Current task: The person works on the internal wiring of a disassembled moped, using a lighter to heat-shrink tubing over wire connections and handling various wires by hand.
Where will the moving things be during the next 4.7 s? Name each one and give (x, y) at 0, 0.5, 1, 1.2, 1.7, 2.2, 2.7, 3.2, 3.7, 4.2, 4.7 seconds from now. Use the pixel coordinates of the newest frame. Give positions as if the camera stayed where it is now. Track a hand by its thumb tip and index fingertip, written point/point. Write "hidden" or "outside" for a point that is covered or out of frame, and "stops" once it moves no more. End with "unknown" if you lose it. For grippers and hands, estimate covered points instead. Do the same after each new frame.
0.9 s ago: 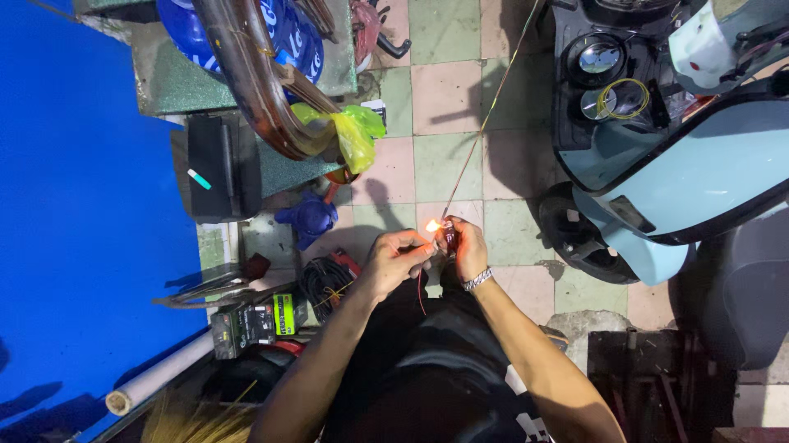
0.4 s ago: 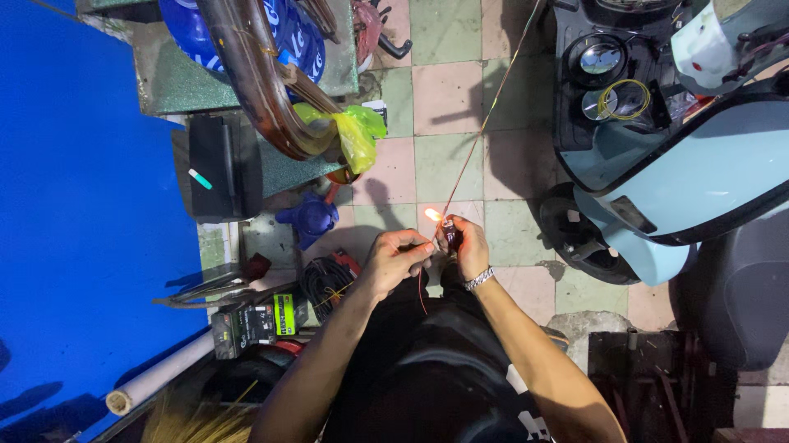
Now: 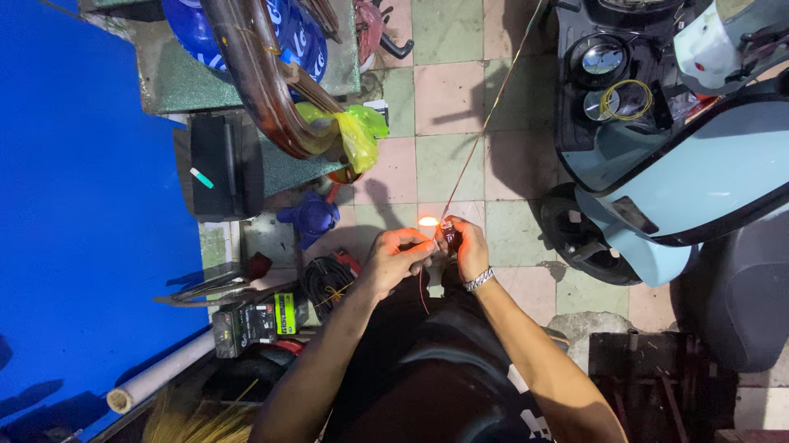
small red lighter: (451, 235) (452, 232) (449, 229) (450, 228) (448, 229) (448, 228) (447, 226) (443, 240) (466, 170) (614, 92) outside
long thin red wire: (459, 181) (458, 182) (456, 181) (456, 182) (453, 183) (451, 182) (450, 179) (429, 186) (450, 124) (585, 80) outside
left hand: (431, 247)/(435, 249) (431, 247)/(434, 252) (430, 249)/(433, 253) (430, 249)/(433, 253) (427, 251)/(431, 255) (426, 251)/(430, 255) (426, 251)/(429, 255) (420, 267)/(421, 269) (447, 197)/(447, 203) (569, 84)/(556, 91) outside
right hand: (458, 220)/(443, 233) (462, 215)/(444, 226) (460, 213)/(442, 225) (460, 212)/(443, 229) (459, 213)/(441, 225) (459, 212)/(441, 227) (458, 209)/(438, 223) (423, 239)/(419, 243) (444, 172)/(445, 179) (599, 74)/(591, 78) outside

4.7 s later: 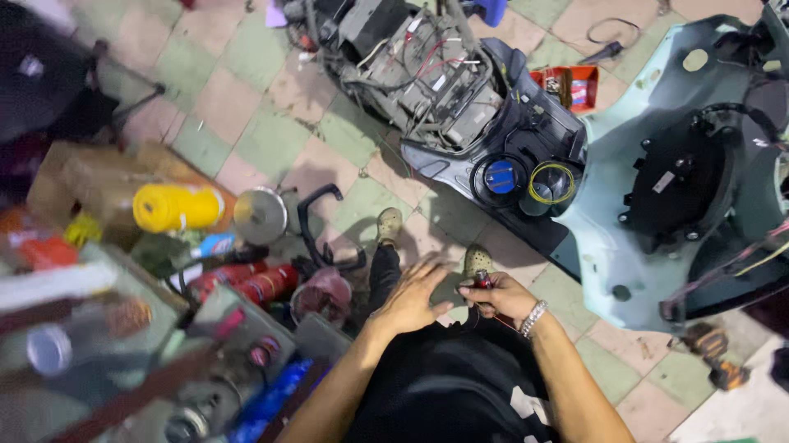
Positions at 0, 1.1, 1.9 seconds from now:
small red lighter: (482, 281) (479, 286) (573, 333)
long thin red wire: (454, 273) (430, 244) (452, 266)
left hand: (451, 300)/(449, 268) (403, 236)/(408, 232) (445, 266)/(443, 262)
right hand: (467, 290)/(471, 294) (457, 284)/(461, 294) (555, 331)/(562, 337)

